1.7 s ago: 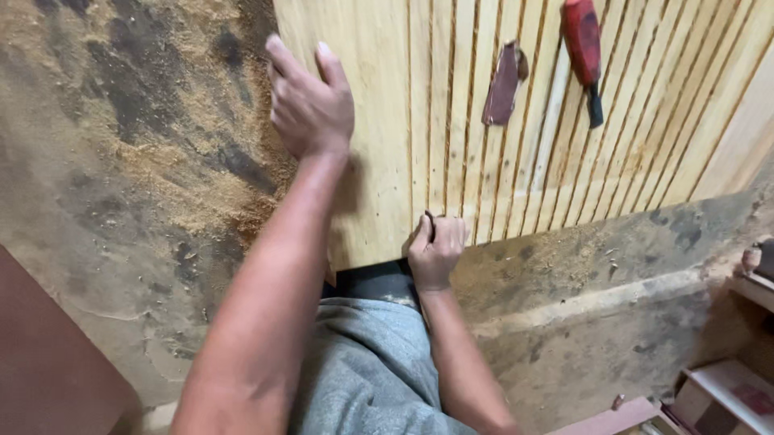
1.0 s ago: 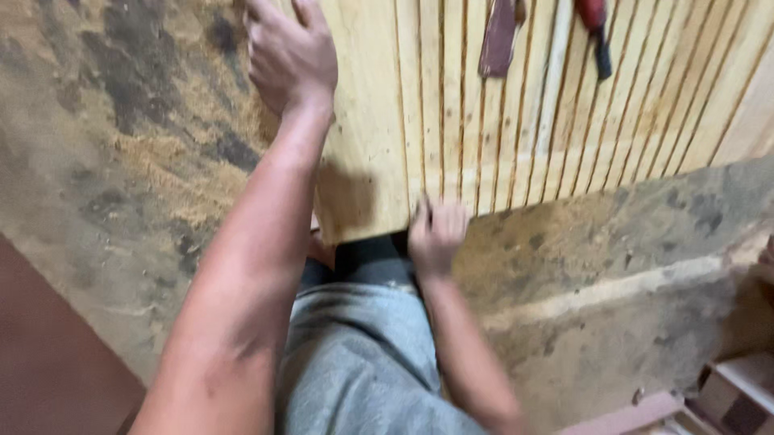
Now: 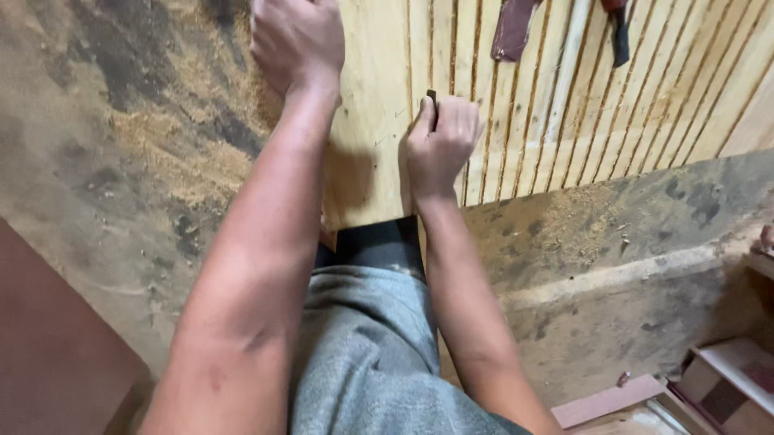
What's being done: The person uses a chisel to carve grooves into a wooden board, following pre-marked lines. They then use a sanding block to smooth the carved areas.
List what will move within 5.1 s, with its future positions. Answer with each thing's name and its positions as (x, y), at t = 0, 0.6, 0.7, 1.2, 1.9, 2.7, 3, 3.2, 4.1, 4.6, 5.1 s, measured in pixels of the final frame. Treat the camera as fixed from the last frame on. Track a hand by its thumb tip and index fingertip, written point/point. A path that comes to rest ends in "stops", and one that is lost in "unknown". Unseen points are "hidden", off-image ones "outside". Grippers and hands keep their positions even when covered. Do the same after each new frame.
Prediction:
narrow folded sandpaper strip: (432, 104) (423, 180) (425, 157) (424, 147) (429, 157) (431, 113) (429, 154) (430, 94) (430, 64) outside outside
right hand: (431, 131)/(429, 131) (422, 156)/(423, 161) (422, 141)/(422, 146) (423, 147)/(424, 153) (428, 136)/(429, 141) (427, 99)/(428, 106) (425, 138)/(426, 137) (427, 93)/(424, 97) (428, 64)/(424, 64) (429, 7)/outside outside

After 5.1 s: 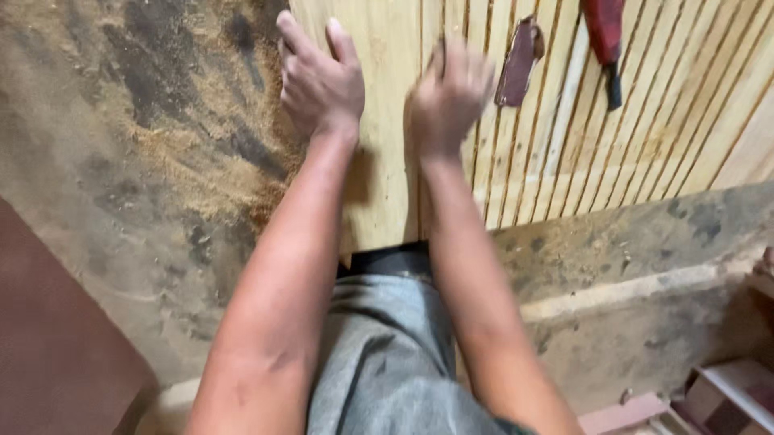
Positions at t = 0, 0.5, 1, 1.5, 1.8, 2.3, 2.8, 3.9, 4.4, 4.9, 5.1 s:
narrow folded sandpaper strip: (441, 53) (438, 83) (438, 58) (439, 24) outside outside (432, 146) (416, 133) (423, 131) (428, 93) (423, 120)
left hand: (331, 37)/(282, 26) (326, 35)/(280, 27) (329, 28)/(279, 18) (329, 28)/(279, 18) (335, 30)/(289, 23) (325, 24)/(274, 11) (320, 18)/(286, 14) (429, 145)/(417, 153) (426, 122)/(422, 131) (427, 98)/(425, 110) (424, 112)/(423, 123)
right hand: (440, 78)/(437, 78) (443, 69)/(438, 61) (439, 46)/(436, 36) outside outside outside (426, 138)/(436, 147) outside outside outside outside

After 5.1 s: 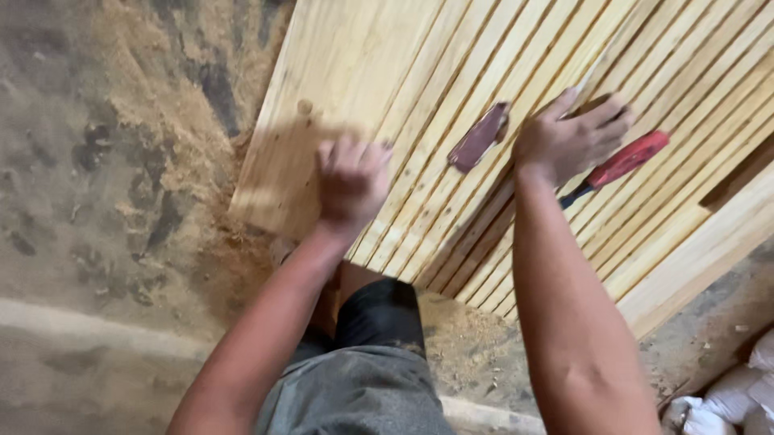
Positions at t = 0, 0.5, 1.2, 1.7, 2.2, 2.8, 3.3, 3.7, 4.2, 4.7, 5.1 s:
left hand: (391, 138)/(386, 148) (397, 128)/(390, 133) (406, 98)/(401, 105) (410, 75)/(408, 90) (423, 51)/(419, 60) (432, 19)/(437, 23) (439, 7)/(441, 13) (423, 46)/(417, 50) outside outside outside
right hand: (577, 88)/(623, 94) (572, 87)/(618, 88) (570, 84)/(619, 87) (579, 80)/(629, 79) (573, 81)/(623, 82) (572, 78)/(622, 80) (574, 75)/(625, 79) (570, 79)/(616, 80) (574, 74)/(621, 77) stops

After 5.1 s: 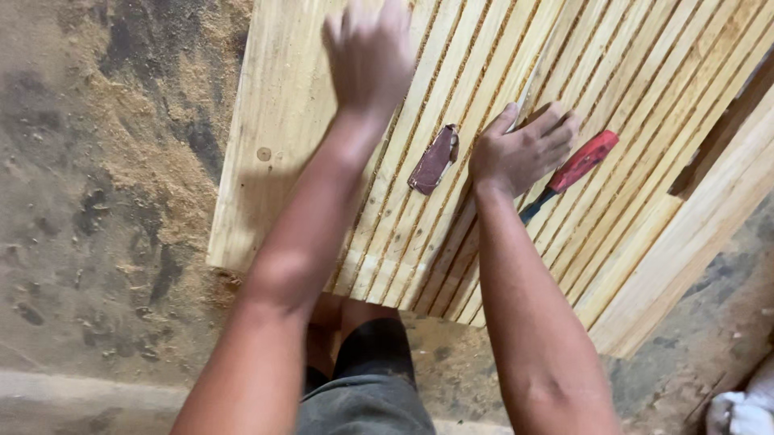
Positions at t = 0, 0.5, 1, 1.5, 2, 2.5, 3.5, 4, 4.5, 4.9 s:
left hand: (393, 19)/(397, 39) (401, 14)/(400, 20) (393, 8)/(394, 11) (387, 58)/(387, 68) (377, 79)/(378, 86) (380, 85)/(375, 94) (372, 88)/(373, 98) (380, 63)/(384, 65) (396, 12)/(396, 24) outside/(398, 9)

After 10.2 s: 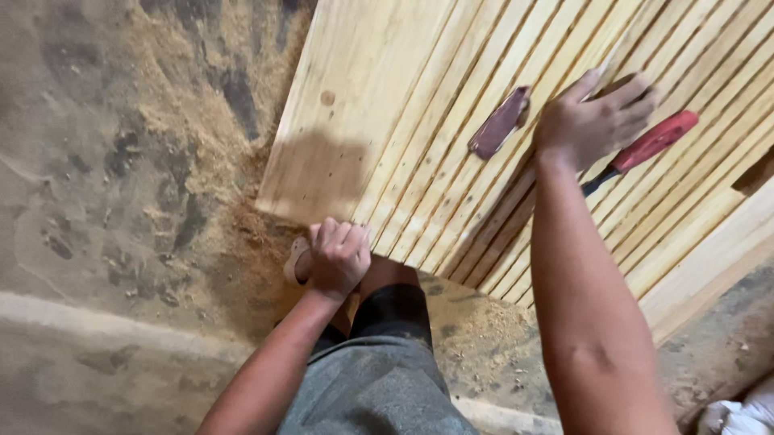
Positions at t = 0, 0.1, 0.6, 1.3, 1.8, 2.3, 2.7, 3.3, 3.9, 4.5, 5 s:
left hand: (369, 225)/(363, 234) (382, 191)/(381, 196) (386, 170)/(380, 174) (441, 7)/(435, 21) outside outside outside outside outside outside outside
right hand: (596, 73)/(644, 73) (597, 70)/(646, 70) (596, 59)/(645, 62) (597, 38)/(654, 38) (583, 40)/(645, 39) (552, 9)/(570, 24) outside outside outside outside outside

